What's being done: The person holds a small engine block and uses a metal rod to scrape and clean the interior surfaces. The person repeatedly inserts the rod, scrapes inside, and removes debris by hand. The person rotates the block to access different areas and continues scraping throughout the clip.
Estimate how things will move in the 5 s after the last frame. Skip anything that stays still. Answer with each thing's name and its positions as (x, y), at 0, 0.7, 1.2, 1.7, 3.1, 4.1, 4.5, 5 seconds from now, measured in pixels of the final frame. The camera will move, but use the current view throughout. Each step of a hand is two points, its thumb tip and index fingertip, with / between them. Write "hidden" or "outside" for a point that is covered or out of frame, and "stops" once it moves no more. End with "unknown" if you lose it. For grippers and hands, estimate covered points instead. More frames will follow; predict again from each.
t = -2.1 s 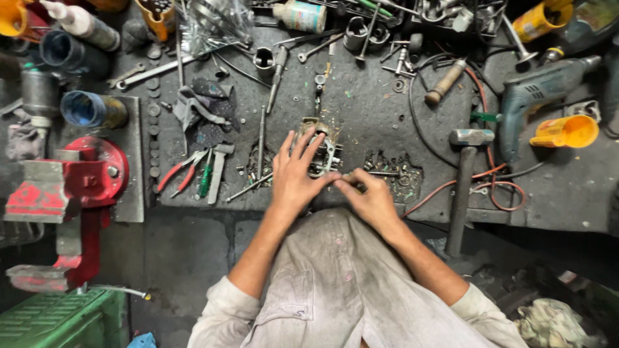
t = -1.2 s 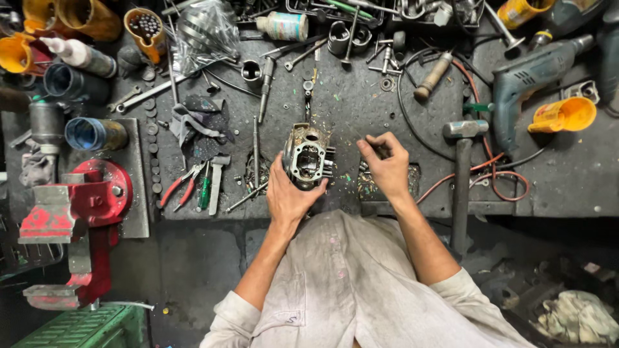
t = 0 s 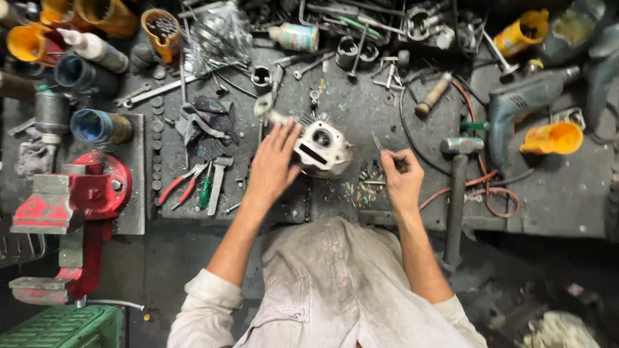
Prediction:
small metal engine block: (321, 147) (320, 136) (323, 125) (337, 123) (331, 115) stops
flat metal scraper blade: (378, 144) (375, 136) (392, 143) (365, 148) (396, 137) (380, 134) (393, 132) (382, 143)
left hand: (295, 168)/(296, 126) (308, 146)/(287, 118) (304, 122)/(292, 103) (324, 138)/(299, 127) (321, 134)/(290, 126) stops
right hand: (384, 155)/(386, 160) (381, 146)/(383, 147) (396, 158)/(398, 152) (369, 164)/(373, 154) (388, 140)/(395, 130) (382, 134)/(378, 133) (385, 132)/(381, 135) (376, 135)/(374, 137)

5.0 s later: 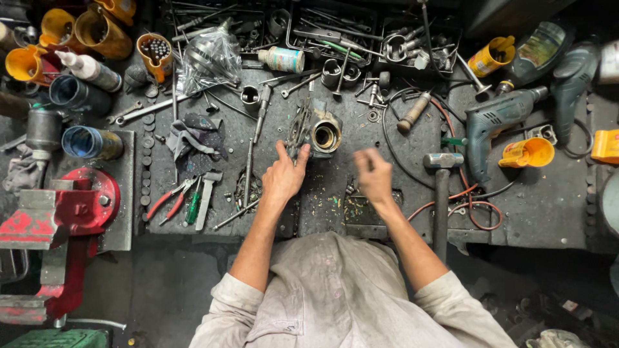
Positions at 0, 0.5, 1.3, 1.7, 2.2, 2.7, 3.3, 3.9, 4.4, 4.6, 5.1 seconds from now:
flat metal scraper blade: (366, 158) (348, 161) (379, 141) (371, 144) (370, 142) (343, 148) (344, 144) (344, 144) (364, 148) (361, 146) (345, 135)
right hand: (359, 150)/(358, 152) (352, 154)/(353, 155) (374, 137)/(368, 141) (358, 142)/(359, 144) (362, 136)/(366, 140) (350, 147)/(355, 146) (350, 145)/(355, 148) (347, 144)/(352, 150) (350, 141)/(351, 145) (353, 137)/(355, 145) (361, 124)/(360, 130)

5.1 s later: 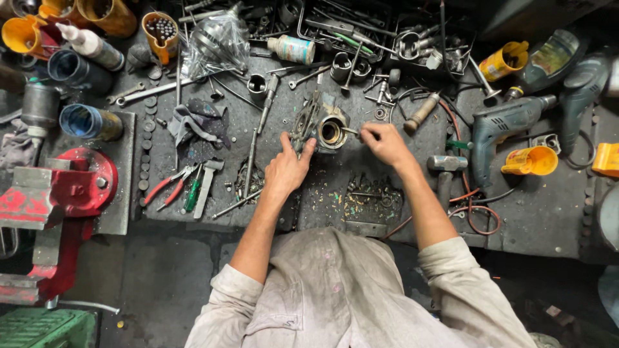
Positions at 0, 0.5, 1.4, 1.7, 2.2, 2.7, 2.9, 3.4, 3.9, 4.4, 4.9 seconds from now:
flat metal scraper blade: (352, 131) (391, 118) (377, 115) (363, 112) (351, 125) (382, 108) (351, 125) (386, 110) (354, 121) (370, 123) (374, 125)
right hand: (370, 121)/(368, 127) (389, 101)/(381, 116) (375, 112)/(377, 115) (367, 109)/(368, 114) (365, 115)/(371, 122) (371, 105)/(373, 109) (359, 120)/(364, 121) (371, 104)/(369, 111) (360, 116)/(362, 117) (365, 116)/(362, 120) (364, 122)/(364, 116)

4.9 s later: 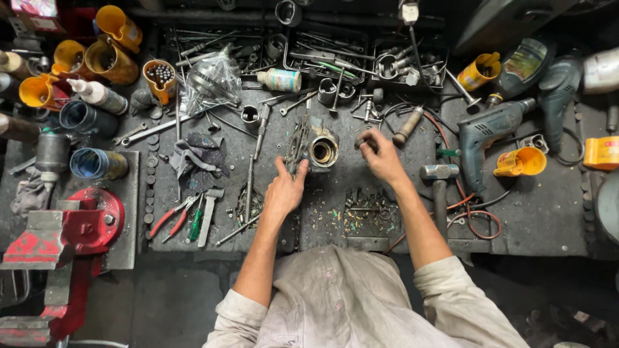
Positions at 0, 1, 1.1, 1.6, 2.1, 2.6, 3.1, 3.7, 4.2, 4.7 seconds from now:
flat metal scraper blade: (363, 141) (367, 126) (361, 140) (331, 134) (358, 135) stops
thin metal valve rod: (338, 90) (338, 90) (338, 90) (338, 90) (338, 90) (341, 76) (405, 120) (382, 134) (348, 150) (377, 135)
left hand: (305, 162)/(277, 157) (305, 160)/(282, 146) (306, 160)/(282, 146) (304, 158)/(282, 146) (304, 160)/(279, 144) (301, 161)/(280, 147) stops
right hand: (353, 139)/(352, 134) (360, 124)/(366, 122) (350, 140)/(354, 134) (332, 144)/(336, 138) (359, 137)/(366, 119) (336, 103)/(328, 97) (395, 120)/(380, 124) (368, 142)/(365, 148) (360, 146)/(358, 150) (362, 144)/(356, 152)

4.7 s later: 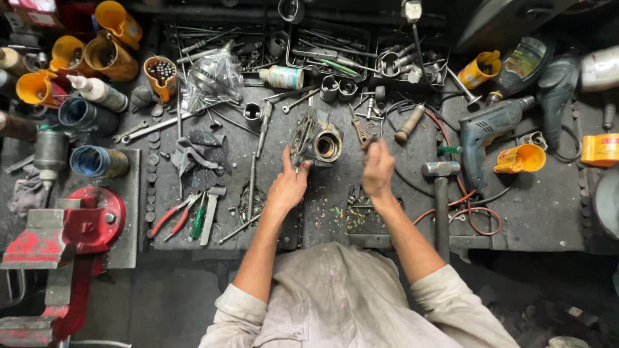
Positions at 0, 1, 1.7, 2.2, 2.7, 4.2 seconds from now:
thin metal valve rod: (381, 131) (345, 145) (359, 141) (379, 133) (337, 146) (324, 154)
right hand: (366, 141)/(359, 149) (356, 146)/(358, 152) (357, 144)/(359, 149) (375, 136)/(369, 143) (348, 154)/(349, 158) (342, 157)/(342, 159)

